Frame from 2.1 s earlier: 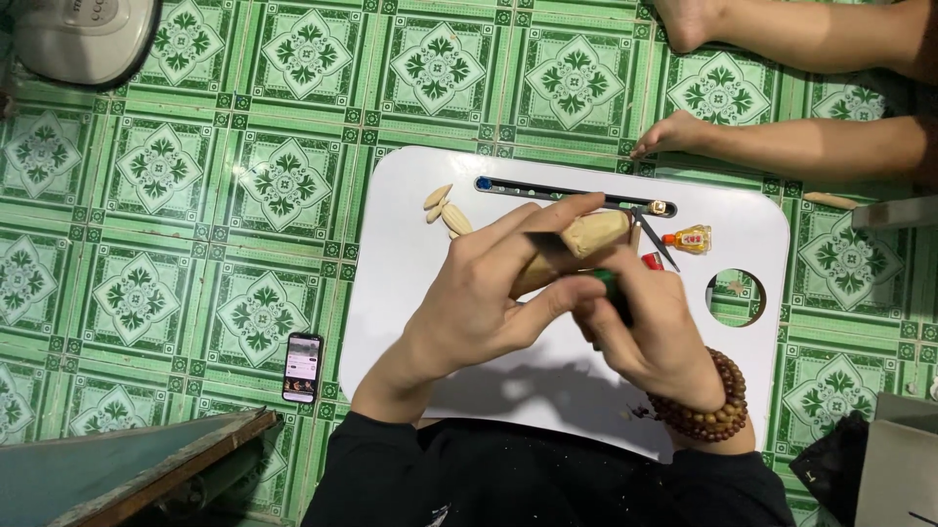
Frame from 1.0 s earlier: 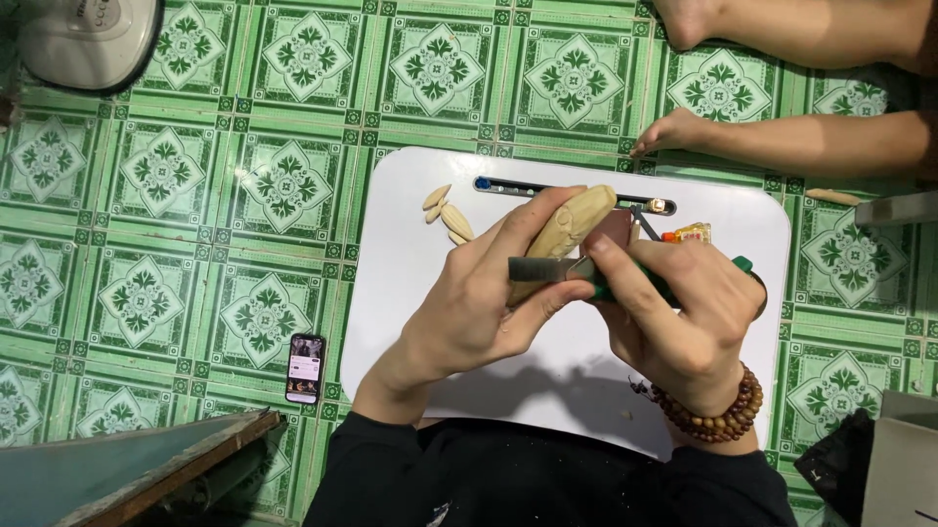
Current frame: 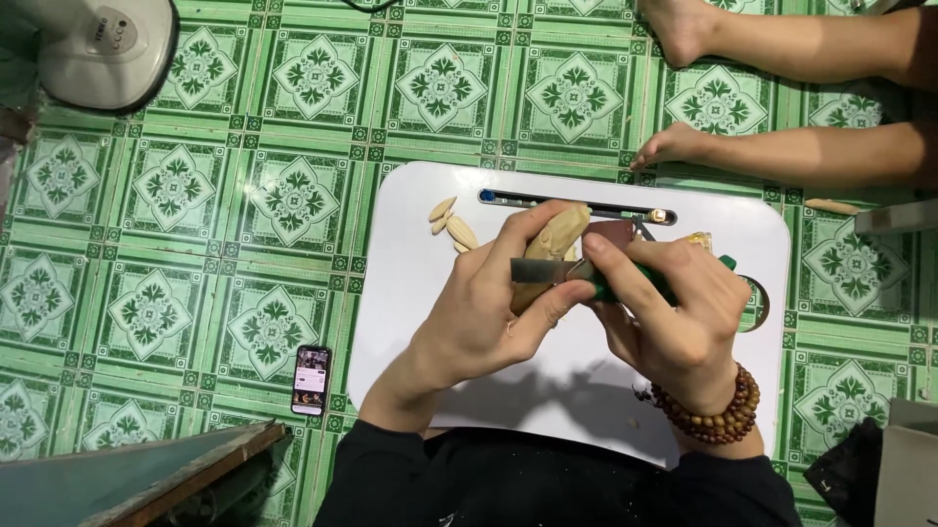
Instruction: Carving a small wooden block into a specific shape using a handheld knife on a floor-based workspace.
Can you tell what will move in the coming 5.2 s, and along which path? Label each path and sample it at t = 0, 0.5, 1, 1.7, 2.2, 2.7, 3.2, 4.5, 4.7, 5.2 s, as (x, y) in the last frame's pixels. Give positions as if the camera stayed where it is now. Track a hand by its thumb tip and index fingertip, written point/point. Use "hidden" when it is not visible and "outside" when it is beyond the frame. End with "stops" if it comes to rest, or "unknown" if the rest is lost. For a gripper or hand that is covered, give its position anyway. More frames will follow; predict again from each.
pale wooden carving block: (550, 249) (540, 254) (539, 249) (543, 243) (551, 243) (557, 248) (569, 247) (557, 257) (575, 248) (572, 236)
green utility knife: (619, 278) (613, 276) (661, 267) (641, 276) (646, 276) (646, 280) (629, 283) (734, 412) (739, 406) (752, 389)
left hand: (582, 290)/(563, 210) (584, 294)/(547, 236) (551, 269)/(565, 222) (536, 258)/(580, 195) (553, 270)/(574, 196) (560, 277)/(571, 203) (595, 288)/(583, 227) (530, 243)/(573, 193) (541, 259)/(591, 197) (572, 266)/(585, 195)
right hand: (585, 284)/(592, 238) (588, 288)/(595, 239) (652, 290)/(654, 213) (645, 298)/(642, 230) (645, 293)/(634, 229) (635, 302)/(634, 229) (611, 289)/(631, 232) (727, 444)/(689, 417) (746, 285)/(715, 308) (656, 137)/(636, 166)

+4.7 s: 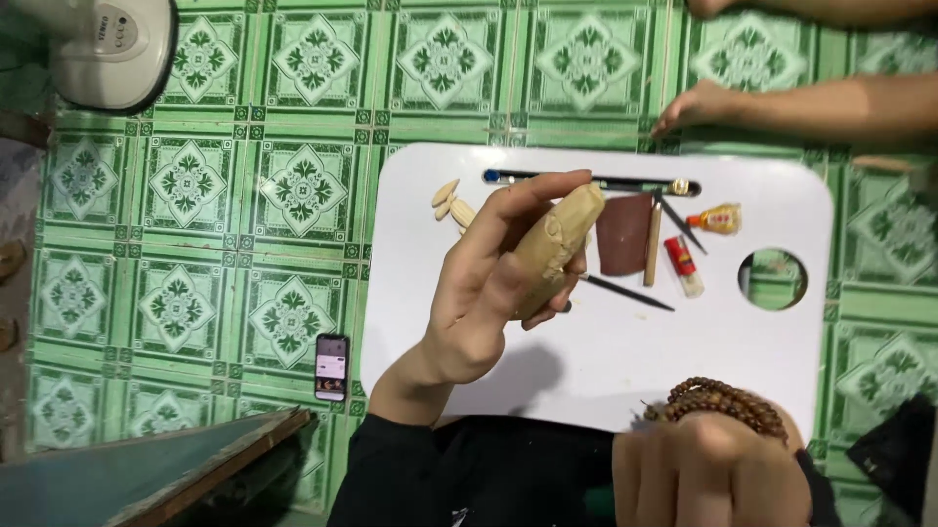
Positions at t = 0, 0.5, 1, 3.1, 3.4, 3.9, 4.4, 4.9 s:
pale wooden carving block: (557, 246) (558, 231) (552, 245) (689, 468) (552, 292) (538, 272) (537, 266) (552, 256)
green utility knife: (739, 420) (755, 400) (769, 381) hidden (686, 296) (612, 288) (615, 278) (630, 264)
left hand: (514, 262)/(576, 187) (555, 265)/(573, 184) (566, 279)/(566, 172) outside/(745, 401) (593, 376)/(610, 212) (585, 309)/(581, 206) (590, 280)/(570, 221) (584, 276)/(578, 214)
right hand: (753, 277)/(720, 301) (665, 113)/(645, 145) (849, 421)/(743, 361) unknown

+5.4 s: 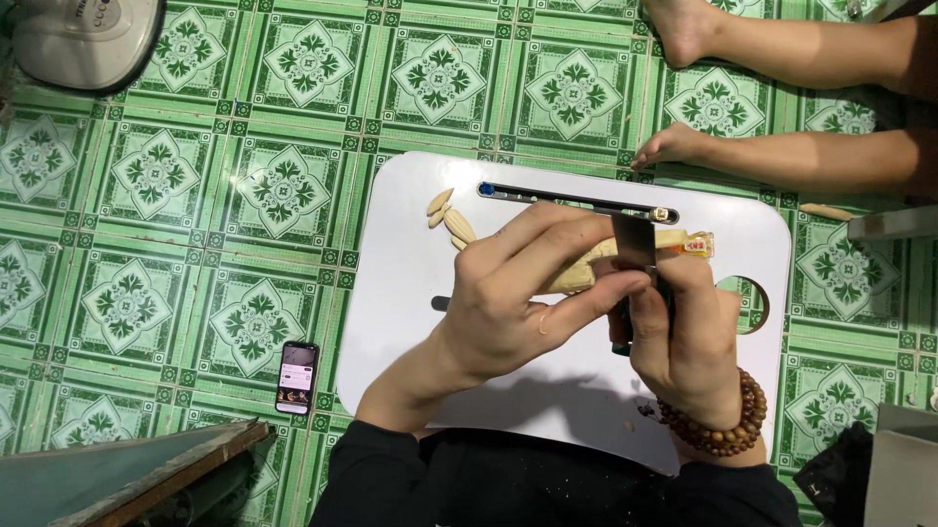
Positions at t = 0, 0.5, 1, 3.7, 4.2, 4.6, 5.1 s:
pale wooden carving block: (598, 259) (602, 266) (606, 272) (594, 247) (608, 246) (613, 247) (605, 247)
green utility knife: (635, 281) (634, 284) (625, 292) (749, 302) (766, 320) (780, 335) (799, 355)
left hand: (636, 280)/(612, 228) (635, 282)/(624, 235) (621, 287)/(626, 242) (606, 283)/(605, 212) (617, 288)/(626, 213) (623, 283)/(643, 212) (619, 294)/(624, 212)
right hand: (642, 290)/(641, 267) (642, 295)/(641, 270) (630, 308)/(620, 262) (747, 318)/(695, 288) unknown

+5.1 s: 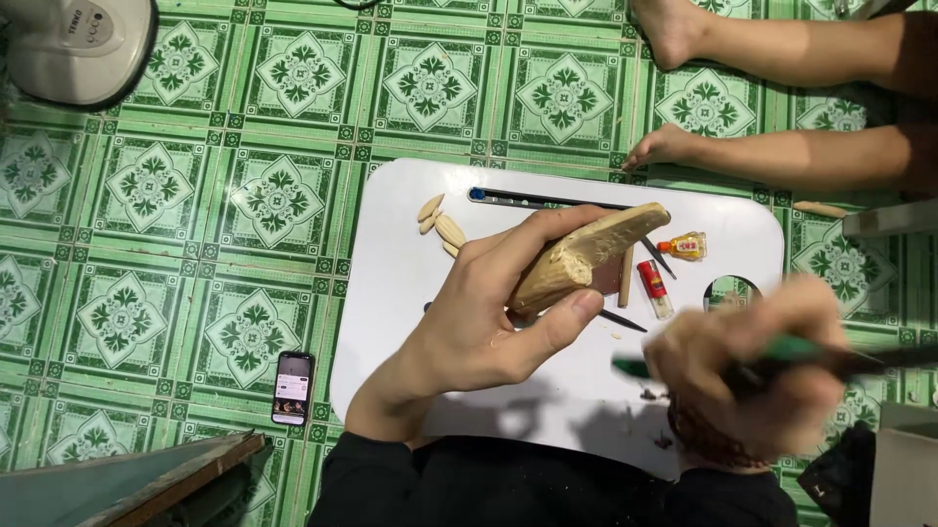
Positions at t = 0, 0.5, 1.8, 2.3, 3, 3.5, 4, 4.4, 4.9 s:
pale wooden carving block: (583, 255) (585, 255) (563, 259) (559, 259) (561, 252) (567, 257) (570, 246) (570, 251) (578, 247)
green utility knife: (777, 360) (631, 295) (614, 305) (599, 295) (591, 284) (595, 282) (586, 277) (591, 276) (609, 291)
left hand: (598, 302)/(602, 219) (611, 315)/(607, 224) (595, 303)/(574, 228) (592, 288)/(567, 228) (592, 286)/(569, 218) (565, 295)/(566, 229) (486, 231)/(542, 232) (516, 229)/(553, 236) (595, 314)/(559, 229)
right hand: (822, 375)/(749, 347) (616, 316)/(594, 264) (630, 307)/(606, 296) (609, 297)/(590, 284) (607, 294)/(596, 274) (609, 300)/(598, 273) (589, 290)/(582, 299) (589, 289)/(584, 295) (612, 315)/(587, 259)

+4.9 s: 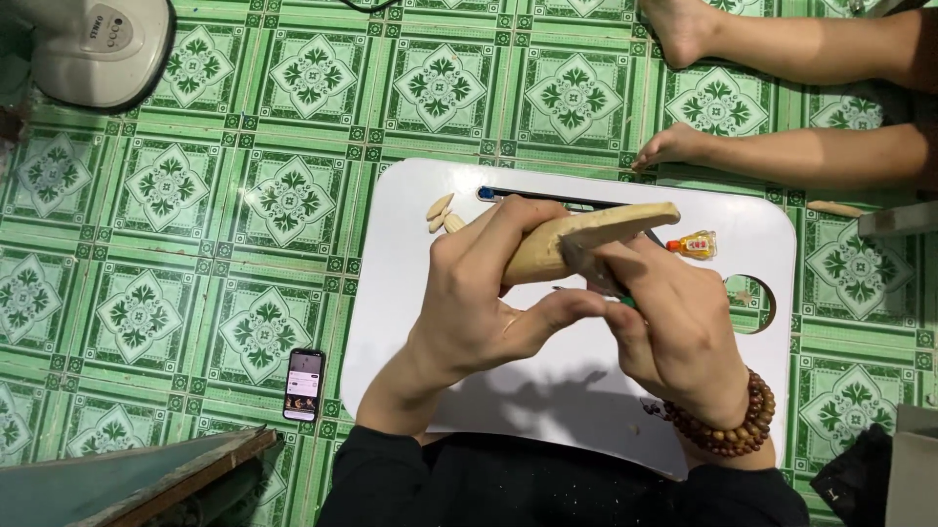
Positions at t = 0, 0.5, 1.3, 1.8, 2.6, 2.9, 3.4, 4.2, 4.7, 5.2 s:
pale wooden carving block: (580, 239) (577, 245) (588, 246) (580, 241) (552, 236) (551, 234) (559, 245) (559, 243) (552, 235) (558, 245)
green utility knife: (613, 284) (612, 294) (618, 289) (618, 278) (646, 260) (647, 270) (672, 280) (664, 278) (650, 271) (661, 279)
left hand: (597, 304)/(563, 222) (598, 310)/(572, 217) (605, 309)/(573, 226) (599, 292)/(562, 219) (556, 266)/(574, 211) (593, 274)/(565, 216) (593, 288)/(566, 239) (584, 286)/(558, 233) (583, 276)/(555, 211) (580, 284)/(558, 232)
right hand: (615, 307)/(591, 253) (607, 330)/(596, 251) (605, 307)/(613, 251) (599, 302)/(622, 237) (636, 277)/(647, 202) (624, 284)/(630, 208) (647, 303)/(639, 230) (640, 295)/(638, 226) (602, 282)/(619, 218) (631, 284)/(632, 225)

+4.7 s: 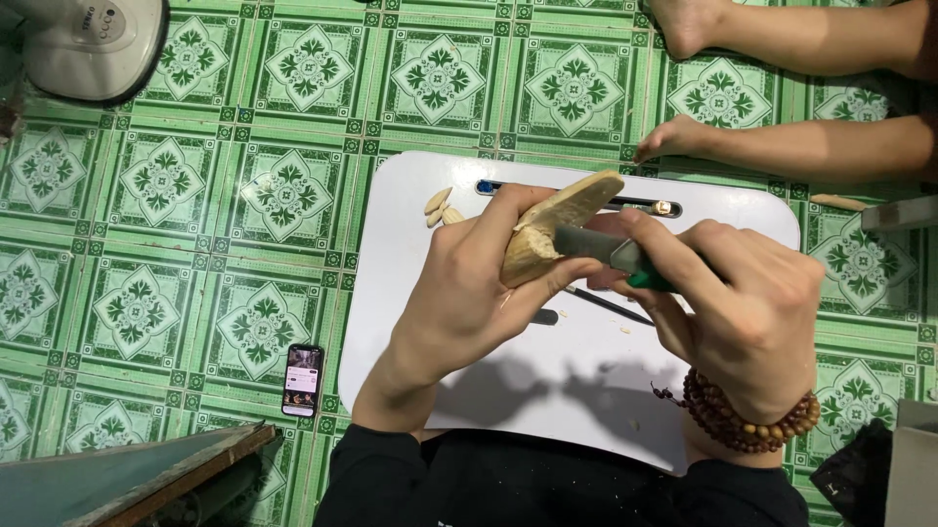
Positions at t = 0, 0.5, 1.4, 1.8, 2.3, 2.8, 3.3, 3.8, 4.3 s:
pale wooden carving block: (554, 225) (559, 236) (568, 231) (569, 231) (573, 230) (578, 230) (582, 224) (584, 222) (579, 209)
green utility knife: (654, 263) (665, 271) (652, 261) (648, 263) (648, 256) (651, 255) (648, 251) (647, 253) (635, 236)
left hand: (586, 268)/(557, 201) (582, 277)/(560, 223) (594, 271)/(558, 221) (596, 276)/(569, 218) (599, 261)/(558, 225) (604, 265)/(564, 225) (608, 266)/(587, 197) (611, 266)/(585, 213) (602, 248)/(575, 193)
right hand: (605, 275)/(623, 209) (634, 276)/(636, 216) (618, 273)/(628, 206) (620, 276)/(625, 220) (620, 270)/(633, 198) (620, 270)/(636, 202) (632, 264)/(634, 206) (618, 261)/(632, 204) (603, 249)/(619, 187)

